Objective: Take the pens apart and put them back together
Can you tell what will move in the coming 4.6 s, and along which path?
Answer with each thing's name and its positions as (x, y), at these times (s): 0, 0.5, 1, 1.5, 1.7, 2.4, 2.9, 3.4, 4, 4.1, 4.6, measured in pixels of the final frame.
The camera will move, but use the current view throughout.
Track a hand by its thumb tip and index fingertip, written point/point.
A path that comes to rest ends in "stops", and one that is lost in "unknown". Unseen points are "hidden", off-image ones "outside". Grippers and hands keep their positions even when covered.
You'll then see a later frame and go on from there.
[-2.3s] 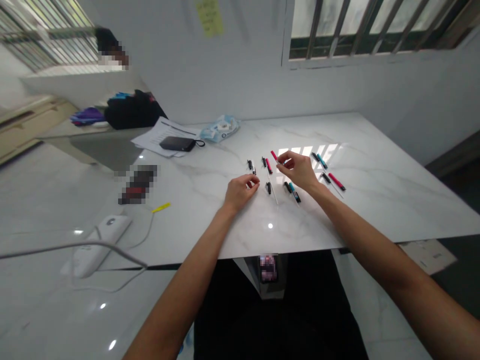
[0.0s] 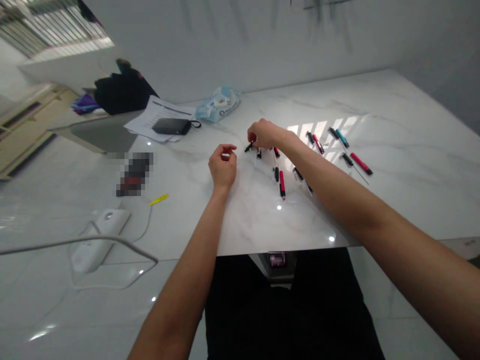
black pen top barrel with clip: (249, 147) (249, 144) (246, 146) (245, 145) (244, 145) (235, 135) (233, 128) stops
left hand: (232, 154)/(235, 148) (236, 131)/(236, 129) (228, 133)/(231, 128) (241, 147)/(243, 143) (243, 148)/(245, 145) (234, 136)/(241, 136) (235, 120)/(236, 132) (239, 120)/(236, 125) (243, 123)/(236, 125) stops
right hand: (256, 144)/(249, 142) (255, 141)/(247, 143) (255, 144)/(247, 136) (253, 140)/(246, 138) (253, 142)/(246, 142) (248, 133)/(245, 132) (231, 130)/(234, 124) (233, 126)/(237, 123) (233, 124)/(241, 127) stops

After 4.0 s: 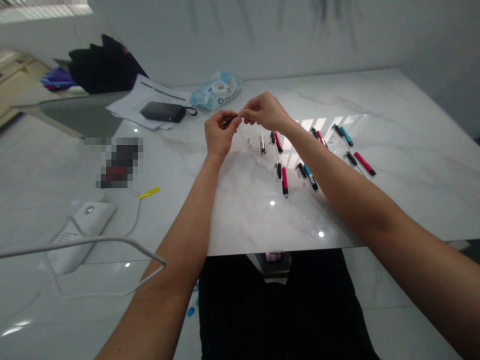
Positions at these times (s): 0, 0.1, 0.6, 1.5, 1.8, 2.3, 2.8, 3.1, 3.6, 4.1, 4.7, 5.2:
black pen grip section: (263, 145) (263, 145) (263, 145) (263, 145) (263, 145) (263, 145) (261, 145) (258, 156) (254, 154) (249, 124) (238, 131) (239, 132)
left hand: (245, 114)/(238, 116) (245, 114)/(238, 116) (243, 115)/(237, 115) (246, 117)/(237, 115) (245, 116)/(237, 115) (236, 108)/(233, 114) (242, 116)/(237, 127) (242, 119)/(239, 128) (242, 119)/(237, 129) (249, 124)/(243, 134) (242, 116)/(238, 123) (241, 118)/(241, 120)
right hand: (235, 114)/(242, 119) (234, 114)/(243, 119) (233, 114)/(241, 118) (236, 113)/(245, 119) (237, 115)/(246, 121) (242, 115)/(247, 119) (262, 155)/(247, 129) (261, 150)/(248, 127) (254, 166)/(249, 140) (247, 141)/(237, 108) (247, 140)/(246, 132) (244, 116)/(249, 116)

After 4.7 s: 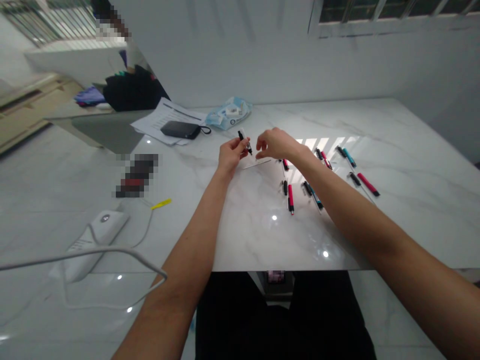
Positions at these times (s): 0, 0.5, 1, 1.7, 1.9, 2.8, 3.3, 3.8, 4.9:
black pen top barrel with clip: (241, 136) (244, 137) (247, 144) (244, 145) (247, 146) (230, 142) (234, 148) (241, 150) (235, 147)
black pen grip section: (249, 149) (250, 149) (244, 154) (240, 154) hidden hidden hidden hidden hidden
thin pen ink refill: (258, 164) (258, 164) (258, 164) (258, 164) (258, 164) (249, 167) (257, 127) (251, 126) (241, 141)
left hand: (253, 136)/(249, 142) (252, 137)/(252, 139) (251, 145)/(252, 144) (251, 145)/(251, 145) (252, 146)/(252, 146) (236, 141)/(237, 142) (239, 148)/(239, 146) (246, 151)/(246, 149) (240, 150)/(242, 143)
right hand: (257, 157)/(256, 150) (256, 136)/(259, 136) (249, 127)/(252, 128) (245, 138)/(251, 130) (247, 138)/(253, 130) (262, 164)/(258, 165) (254, 132)/(251, 130) (245, 117)/(247, 127) (259, 153)/(254, 156)

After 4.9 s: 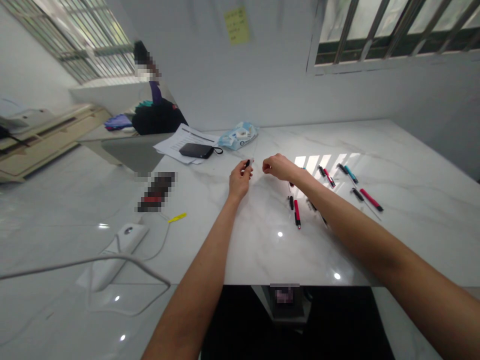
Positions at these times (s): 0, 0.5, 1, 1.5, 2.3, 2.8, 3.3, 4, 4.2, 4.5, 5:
black pen top barrel with clip: (247, 165) (265, 175) (267, 175) (269, 176) (274, 178) (277, 181) (261, 176) (263, 177) (263, 177) (267, 180) (274, 181)
black pen grip section: hidden hidden hidden hidden hidden (286, 177) (305, 167) (302, 170) (300, 171) (295, 176) (290, 179)
thin pen ink refill: (253, 160) (276, 174) (279, 176) (280, 176) (286, 177) (282, 174) (277, 171) (279, 174) (278, 176) (279, 179) (281, 181)
small pen spring: (264, 172) (299, 177) (299, 172) (299, 172) (293, 177) hidden hidden hidden hidden hidden hidden
left hand: (251, 167)/(253, 162) (264, 178)/(270, 178) (267, 179)/(272, 180) (268, 180)/(273, 180) (277, 182)/(281, 181) (283, 183)/(285, 182) (267, 177)/(270, 174) (269, 178)/(272, 175) (269, 179)/(273, 175) (275, 181)/(278, 178) (279, 184)/(285, 180)
right hand: (268, 170)/(264, 172) (298, 174)/(303, 170) (296, 174)/(299, 168) (297, 175)/(298, 168) (293, 181)/(291, 177) (293, 176)/(292, 175) (303, 165)/(300, 164) (301, 172)/(296, 170) (300, 173)/(295, 169) (294, 179)/(291, 173) (292, 180)/(292, 178)

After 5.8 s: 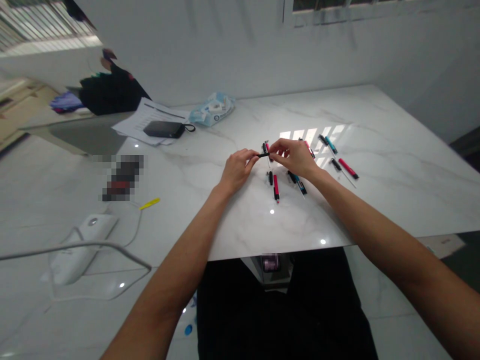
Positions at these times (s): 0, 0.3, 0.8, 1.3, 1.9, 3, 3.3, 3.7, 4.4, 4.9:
right hand: (266, 155)/(269, 154) (269, 152)/(270, 156) (270, 158)/(269, 158) (270, 155)/(271, 159) (269, 156)/(271, 159) (269, 157)/(272, 160) (268, 156)/(272, 159) (269, 152)/(275, 164) (266, 156)/(274, 159) (267, 163)/(270, 160)

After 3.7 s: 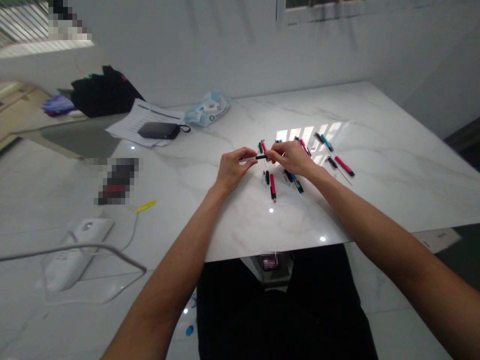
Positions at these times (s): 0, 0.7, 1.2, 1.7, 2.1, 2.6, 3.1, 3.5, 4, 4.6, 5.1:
black pen top barrel with clip: (247, 159) (247, 159) (245, 157) (245, 155) (227, 146) (210, 146) (205, 147) (213, 144) stops
black pen grip section: (261, 157) (259, 157) (257, 158) (252, 161) (237, 150) (213, 156) (212, 157) (213, 157) (210, 158) hidden hidden
left hand: (258, 161)/(257, 157) (258, 161)/(256, 157) (255, 160)/(255, 157) (250, 159)/(253, 157) (231, 152)/(236, 147) (214, 163)/(217, 151) (214, 158)/(212, 153) (215, 159)/(218, 155) (211, 160)/(215, 155) (216, 154)/(219, 149) (231, 156)/(236, 153)
right hand: (266, 151)/(272, 163) (263, 155)/(270, 158) (264, 162)/(266, 159) (258, 171)/(256, 167) (258, 165)/(256, 163) (266, 157)/(262, 158) (266, 157)/(262, 158) (267, 156)/(263, 157) (268, 154)/(264, 153) (270, 153)/(260, 133) (261, 154)/(247, 138)

